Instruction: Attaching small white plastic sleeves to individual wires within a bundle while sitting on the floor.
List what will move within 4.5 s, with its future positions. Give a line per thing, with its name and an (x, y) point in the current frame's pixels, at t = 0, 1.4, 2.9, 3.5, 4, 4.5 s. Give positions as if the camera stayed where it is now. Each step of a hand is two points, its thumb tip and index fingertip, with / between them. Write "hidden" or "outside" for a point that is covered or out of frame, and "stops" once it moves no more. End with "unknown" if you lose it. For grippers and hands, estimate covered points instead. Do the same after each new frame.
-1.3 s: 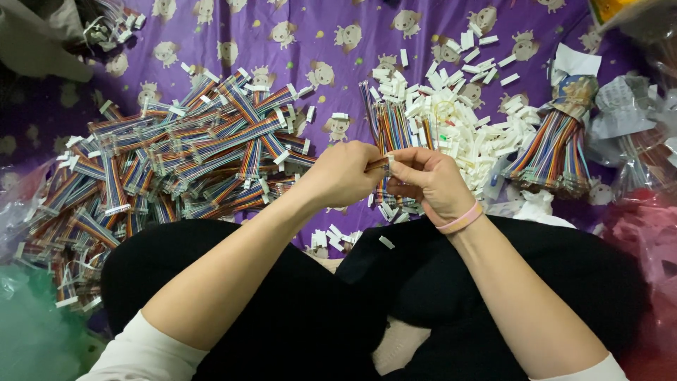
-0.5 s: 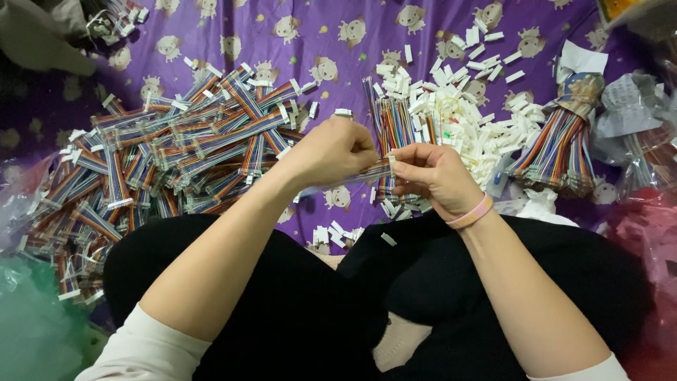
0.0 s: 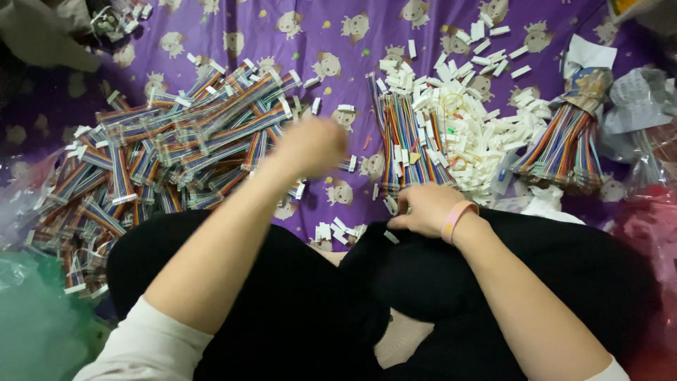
handful of white plastic sleeves: (340, 231) (369, 213) (396, 201) (432, 181) (472, 140) (462, 158)
left hand: (340, 157)/(339, 156) (339, 215)/(336, 215) (382, 214)/(383, 195) (438, 204)/(436, 160) (383, 155)/(377, 153) (395, 151)/(385, 137)
right hand: (388, 225)/(404, 217) (385, 238)/(403, 222) (399, 214)/(408, 193) (414, 156)/(404, 170) (474, 117)/(452, 105) (450, 121)/(438, 136)

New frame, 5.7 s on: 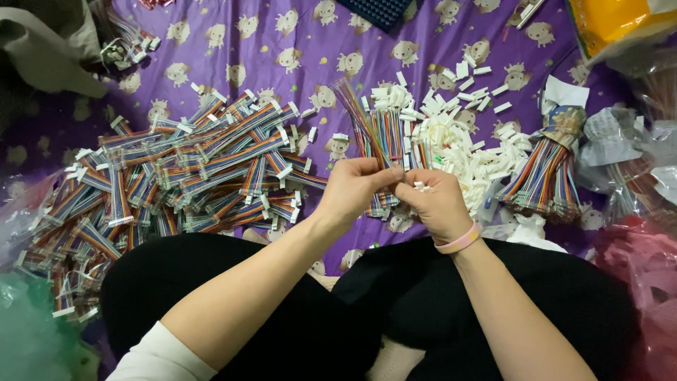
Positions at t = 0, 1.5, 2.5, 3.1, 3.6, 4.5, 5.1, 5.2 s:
handful of white plastic sleeves: (422, 188) (416, 197) (431, 176) (431, 180) (426, 196) (427, 198) (423, 204) (423, 205)
rainbow ribbon cable: (367, 129) (364, 153) (366, 216) (368, 215) (369, 217) (371, 223) (363, 228) (365, 229)
left hand: (398, 176)/(396, 182) (360, 113)/(364, 120) (397, 189)/(393, 189) (398, 189)/(385, 191) (398, 190)/(388, 191) (396, 195)/(382, 197) (402, 198)/(393, 201) (395, 194)/(390, 197)
right hand: (391, 189)/(398, 192) (379, 202)/(392, 209) (402, 174)/(397, 169) (402, 171)/(398, 170) (404, 156)/(405, 190) (398, 157)/(396, 179) (390, 160)/(394, 183) (395, 161)/(398, 182)

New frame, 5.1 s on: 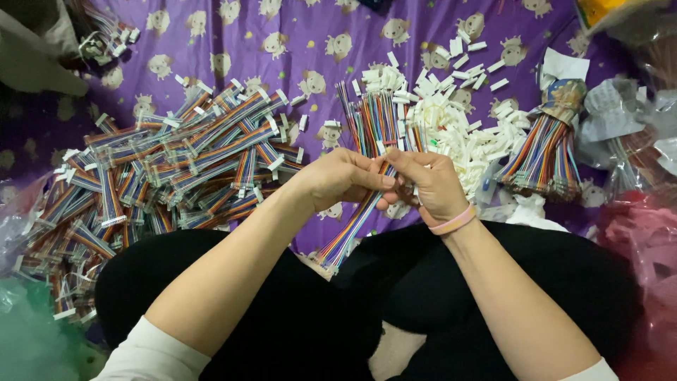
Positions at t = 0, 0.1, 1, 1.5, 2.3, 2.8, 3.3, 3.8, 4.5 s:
rainbow ribbon cable: (357, 218) (359, 219) (354, 212) (352, 188) (347, 198) (340, 193) (336, 196) (332, 198) (331, 198)
left hand: (395, 185)/(386, 188) (388, 181)/(383, 184) (397, 171)/(396, 177) (389, 158)/(390, 163) (394, 184)/(396, 187) (386, 180)/(385, 179) (381, 187)/(379, 189) (373, 198)/(372, 198) (371, 197)/(370, 199)
right hand: (380, 147)/(385, 171) (386, 147)/(390, 168) (389, 144)/(390, 162) (423, 153)/(385, 136) (403, 153)/(389, 149) (395, 171)/(383, 164) (393, 178)/(387, 171) (392, 186)/(385, 178) (391, 182)/(381, 175)

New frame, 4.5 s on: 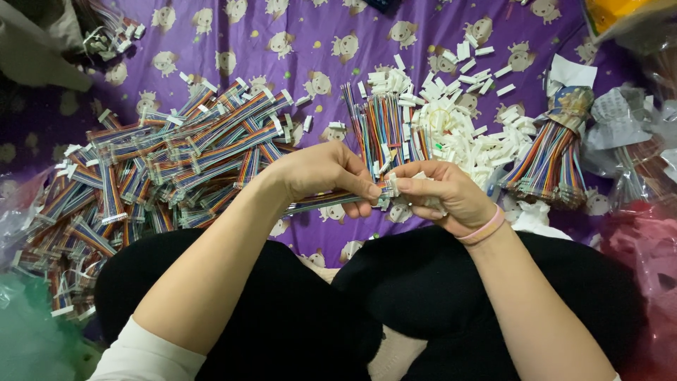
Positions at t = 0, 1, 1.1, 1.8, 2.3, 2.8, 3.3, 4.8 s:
handful of white plastic sleeves: (425, 188) (421, 188) (423, 188) (420, 186) (414, 186) (419, 182) (420, 180) (437, 179)
rainbow ribbon cable: (337, 199) (334, 200) (335, 200) (336, 200) (339, 205) (341, 194) (350, 184) (254, 126)
left hand: (378, 199)/(376, 200) (378, 198)/(374, 197) (377, 197)/(374, 198) (377, 193)/(375, 194) (377, 195)/(372, 204) (377, 185)/(379, 197) (380, 182)/(368, 190) (372, 176)/(356, 182)
right hand: (398, 184)/(388, 177) (393, 186)/(387, 179) (393, 186)/(388, 181) (389, 185)/(390, 180) (384, 187)/(387, 181) (390, 181)/(392, 176) (391, 177)/(393, 173) (432, 140)/(414, 149)

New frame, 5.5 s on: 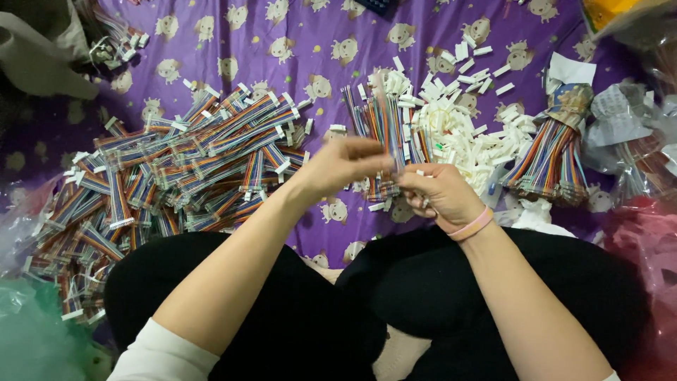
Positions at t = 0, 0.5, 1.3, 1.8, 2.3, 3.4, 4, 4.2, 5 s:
rainbow ribbon cable: (388, 125) (384, 126) (373, 128) (371, 130) (375, 135) (366, 218) (365, 218) (364, 214) (361, 212)
left hand: (395, 161)/(385, 151) (396, 157)/(406, 158) (390, 173)/(387, 178) (396, 168)/(391, 179) (396, 158)/(396, 168) (395, 187)/(389, 190) (402, 182)/(397, 186) (402, 182)/(399, 185) (400, 182)/(398, 180)
right hand: (396, 179)/(400, 185) (391, 188)/(403, 193) (388, 189)/(401, 196) (392, 187)/(404, 195) (389, 194)/(405, 201) (401, 164)/(395, 168) (405, 157)/(405, 163) (406, 155)/(403, 167) (410, 157)/(413, 178)

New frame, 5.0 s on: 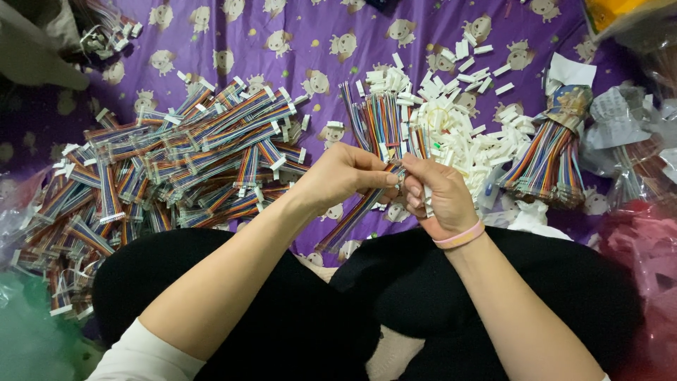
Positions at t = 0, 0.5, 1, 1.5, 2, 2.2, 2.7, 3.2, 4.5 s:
rainbow ribbon cable: (357, 212) (354, 208) (353, 215) (359, 208) (346, 201) (356, 214) (346, 199) (338, 207) (332, 207)
left hand: (397, 181)/(395, 180) (392, 179)/(392, 177) (392, 180)/(391, 181) (404, 176)/(404, 181) (392, 183)/(392, 183) (405, 204)/(406, 203) (393, 184)/(393, 182) (383, 205)/(380, 205) (375, 208)/(370, 207)
right hand: (407, 156)/(410, 178) (402, 157)/(402, 180) (403, 153)/(397, 179) (405, 154)/(406, 174) (405, 168)/(394, 156) (402, 161)/(395, 160) (393, 176)/(387, 163) (402, 189)/(393, 181) (392, 193)/(383, 184)

